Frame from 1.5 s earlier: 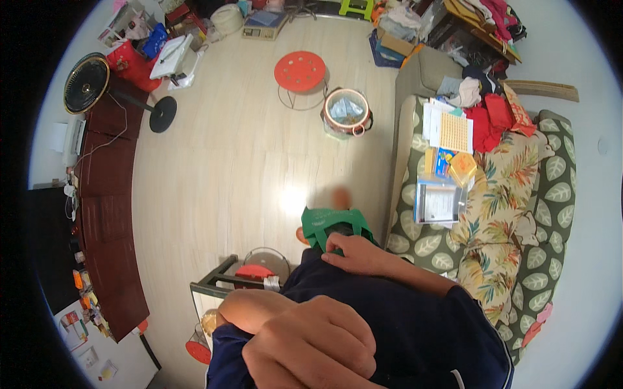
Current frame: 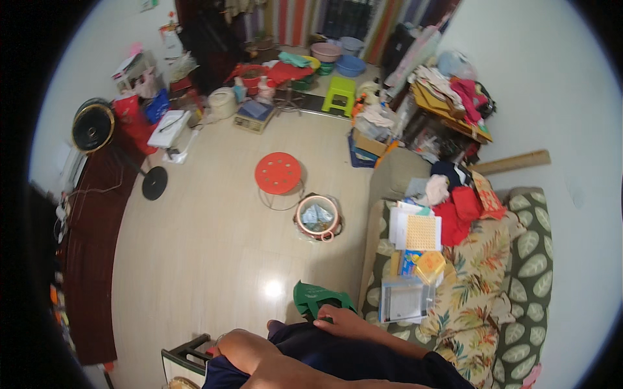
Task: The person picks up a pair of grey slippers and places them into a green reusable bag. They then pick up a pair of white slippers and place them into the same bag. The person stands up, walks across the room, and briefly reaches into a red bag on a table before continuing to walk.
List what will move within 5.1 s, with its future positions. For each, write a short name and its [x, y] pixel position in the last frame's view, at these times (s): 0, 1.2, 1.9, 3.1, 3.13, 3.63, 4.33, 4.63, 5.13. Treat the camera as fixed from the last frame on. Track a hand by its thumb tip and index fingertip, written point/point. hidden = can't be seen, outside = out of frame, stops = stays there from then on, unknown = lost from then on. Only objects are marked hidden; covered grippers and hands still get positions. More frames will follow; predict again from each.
green reusable bag: [319, 300] [289, 293] [303, 293] [258, 302] [255, 302] [188, 286] [150, 236] [148, 197] [137, 162]
left hand: outside [286, 383]/[289, 366] outside outside outside unknown
right hand: [314, 325]/[319, 319] [303, 325]/[305, 317] [312, 317]/[316, 310] [280, 312]/[286, 305] [277, 312]/[283, 305] [210, 301]/[217, 296] [153, 246]/[160, 243] [155, 203]/[159, 201] [134, 168]/[139, 167]

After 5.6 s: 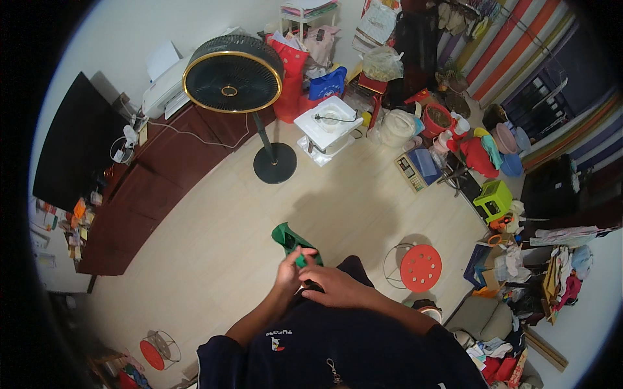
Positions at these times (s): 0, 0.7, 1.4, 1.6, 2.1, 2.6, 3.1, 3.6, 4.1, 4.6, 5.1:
green reusable bag: [295, 245] [282, 266] [317, 188] [303, 186] [326, 211] [361, 205] [342, 201] [346, 201] [351, 203] stops
red tote bag with gold print: [289, 76] [289, 76] [289, 76] [289, 76] [279, 69] [275, 73] [275, 72] [277, 70] [279, 66] [279, 63] [280, 57]
left hand: [296, 246]/[312, 253] [285, 272]/[284, 276] [315, 219]/[314, 223] [314, 209]/[314, 214] [334, 223]/[334, 228] [343, 213]/[344, 218] [354, 211]/[355, 216] [364, 212]/[366, 218] [380, 213]/[382, 220] stops
right hand: [306, 294]/[303, 279] [378, 166]/[378, 164] [367, 98]/[366, 100] [351, 93]/[348, 96] [301, 51]/[303, 48] [279, 69]/[277, 62] [283, 64]/[285, 65] [285, 64]/[287, 65] [286, 59]/[291, 54] [285, 67]/[287, 66] [287, 55]/[287, 52]

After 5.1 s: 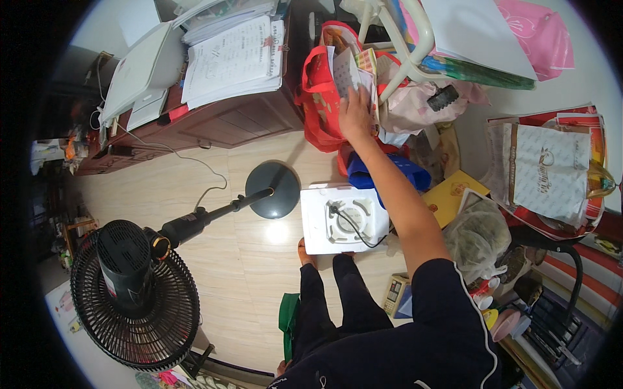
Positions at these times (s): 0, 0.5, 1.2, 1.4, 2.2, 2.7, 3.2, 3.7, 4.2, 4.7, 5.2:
green reusable bag: [289, 322] [290, 323] [289, 321] [289, 321] [289, 320] [287, 322] [291, 321] [291, 320] [291, 318] [288, 322] [263, 331]
white printed booklet: [348, 75] [345, 67] [368, 89] [338, 80] [358, 89] [325, 88] [332, 82] [332, 82] hidden hidden hidden
left hand: [292, 361]/[288, 366] [295, 363]/[289, 367] [293, 359]/[288, 363] [293, 357]/[288, 361] [290, 363]/[287, 362] [293, 359]/[290, 364] [295, 361]/[291, 363] [295, 359]/[291, 363] [298, 353]/[294, 356] [293, 351]/[293, 353] [265, 350]/[267, 352]
right hand: [342, 98]/[350, 89] [349, 78]/[350, 73] [377, 103]/[378, 98] [357, 116]/[354, 109] [364, 114]/[367, 114] [348, 126]/[336, 103] [345, 118]/[351, 113] [345, 112]/[349, 98] [342, 238]/[344, 232] [350, 271]/[353, 268] [326, 315]/[330, 311]

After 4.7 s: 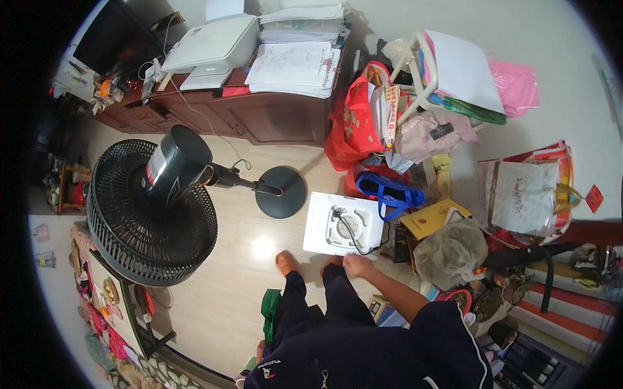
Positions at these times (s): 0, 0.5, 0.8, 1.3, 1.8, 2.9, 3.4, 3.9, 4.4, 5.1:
green reusable bag: [270, 311] [242, 316] [208, 325] [139, 312] [99, 260] [79, 221] [70, 201] [73, 182] [70, 166] [69, 150]
left hand: [268, 341]/[267, 344] [239, 336]/[240, 339] [198, 336]/[201, 339] [138, 318]/[136, 308] [101, 269]/[102, 257] [77, 222]/[80, 213] [68, 207]/[71, 200] [67, 186]/[71, 179] [66, 169]/[70, 163] [69, 150]/[70, 148]
right hand: [344, 262]/[347, 262] [314, 302]/[318, 300] [252, 306]/[258, 305] [188, 307]/[182, 289] [134, 262]/[125, 239] [96, 221]/[95, 211] [85, 199]/[83, 193] [76, 181]/[78, 183] [73, 168]/[74, 167] [69, 150]/[71, 150]

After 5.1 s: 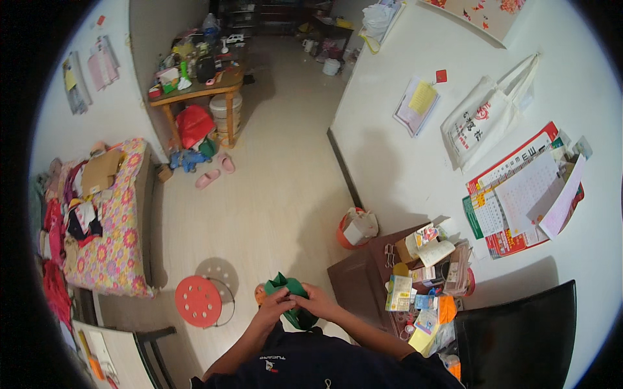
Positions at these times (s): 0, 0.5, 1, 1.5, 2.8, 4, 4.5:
green reusable bag: [290, 295] [292, 204] [292, 157] [319, 138] [300, 100] [317, 105] [323, 101]
left hand: [293, 303]/[297, 293] [296, 230]/[297, 225] [271, 187]/[272, 188] [239, 213]/[238, 217] [270, 147]/[269, 148] [252, 101]/[253, 103] [270, 90]/[269, 91]
right hand: [292, 297]/[292, 295] [292, 208]/[292, 213] [295, 157]/[299, 165] [333, 132]/[335, 136] [308, 96]/[312, 100] [322, 106]/[324, 108] [326, 99]/[328, 103]

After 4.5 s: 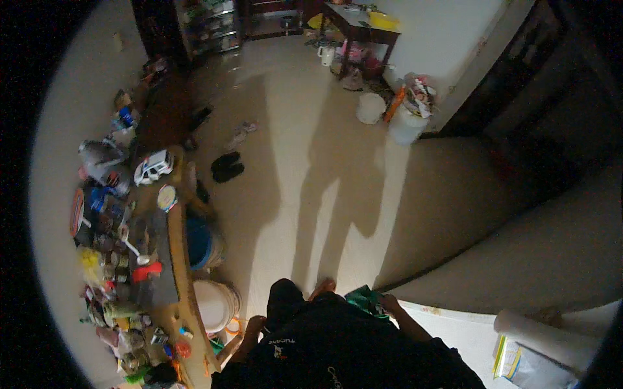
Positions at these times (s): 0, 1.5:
green reusable bag: [367, 301] [414, 235]
left hand: [266, 324]/[266, 323] [353, 181]/[352, 179]
right hand: [373, 303]/[376, 303] [419, 237]/[417, 244]

